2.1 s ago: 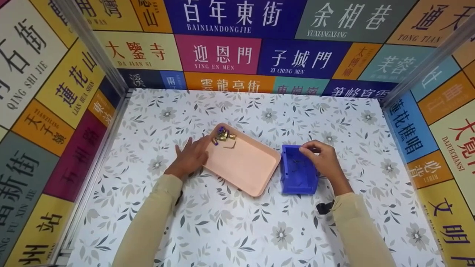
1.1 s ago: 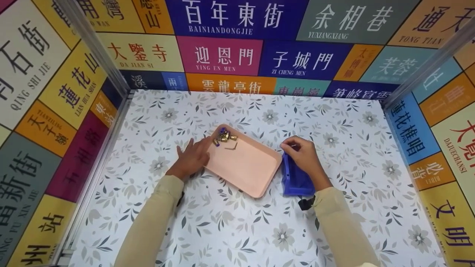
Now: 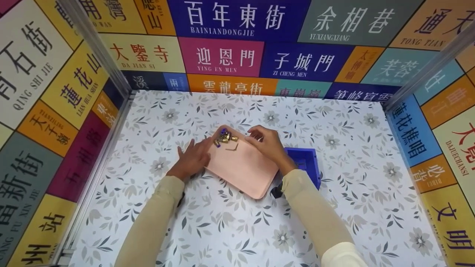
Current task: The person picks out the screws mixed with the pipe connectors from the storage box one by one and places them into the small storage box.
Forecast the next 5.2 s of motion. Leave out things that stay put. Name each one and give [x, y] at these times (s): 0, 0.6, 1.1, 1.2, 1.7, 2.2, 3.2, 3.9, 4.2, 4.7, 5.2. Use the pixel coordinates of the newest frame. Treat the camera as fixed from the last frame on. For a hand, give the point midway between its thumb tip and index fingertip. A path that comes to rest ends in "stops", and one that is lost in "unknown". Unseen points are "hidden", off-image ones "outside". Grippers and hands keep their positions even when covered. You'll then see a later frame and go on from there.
small thin metal screw: [230, 150] [230, 150] [230, 150] [230, 150] [230, 150] hidden hidden hidden hidden [234, 139] [244, 135]
right hand: [251, 132] [242, 136] [237, 138] [236, 139] [233, 143] [233, 146] [233, 147] [235, 144] [237, 143] [241, 137] [250, 133]

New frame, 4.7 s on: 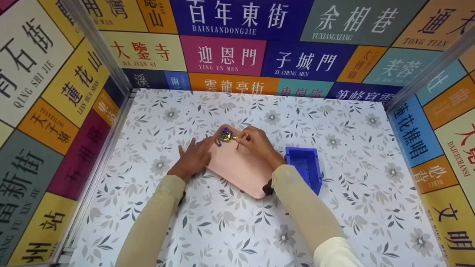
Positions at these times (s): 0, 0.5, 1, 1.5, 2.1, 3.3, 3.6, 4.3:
small thin metal screw: [235, 139] [245, 134] [260, 132] [278, 135] [298, 145] [305, 156] hidden hidden
right hand: [242, 136] [252, 132] [266, 130] [283, 133] [304, 142] [312, 152] stops

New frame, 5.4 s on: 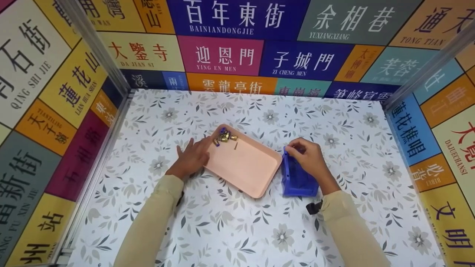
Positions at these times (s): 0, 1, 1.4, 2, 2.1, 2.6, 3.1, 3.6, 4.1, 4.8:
right hand: [291, 145] [264, 131] [257, 130] [249, 130] [247, 129] [244, 134] [239, 136] [237, 138] [236, 142] [238, 143]

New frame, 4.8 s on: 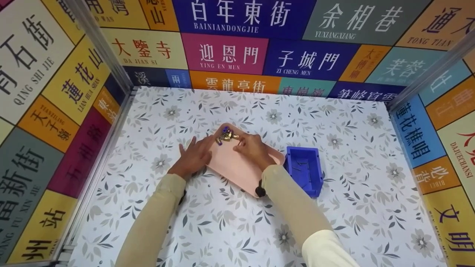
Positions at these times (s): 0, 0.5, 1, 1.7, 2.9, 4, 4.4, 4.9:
small thin metal screw: hidden hidden hidden [241, 144] [282, 142] [304, 154] [304, 155] hidden
right hand: [241, 142] [241, 142] [239, 141] [247, 138] [286, 138] [309, 149] stops

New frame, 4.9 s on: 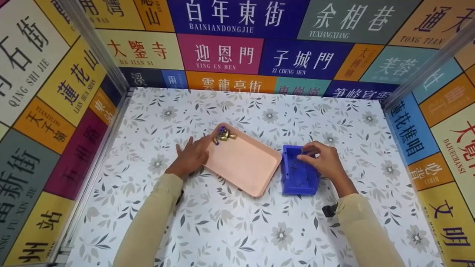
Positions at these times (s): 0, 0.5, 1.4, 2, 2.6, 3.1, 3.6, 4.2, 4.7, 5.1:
right hand: [305, 149] [304, 150] [293, 146] [269, 138] [250, 131] [238, 130] [233, 131] [227, 136] [225, 136] [223, 134]

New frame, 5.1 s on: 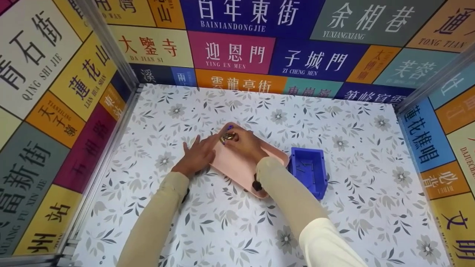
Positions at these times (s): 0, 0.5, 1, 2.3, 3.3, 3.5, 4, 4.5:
right hand: [231, 134] [228, 134] [231, 134] [230, 135] [232, 137] [233, 136] [237, 134] [246, 132]

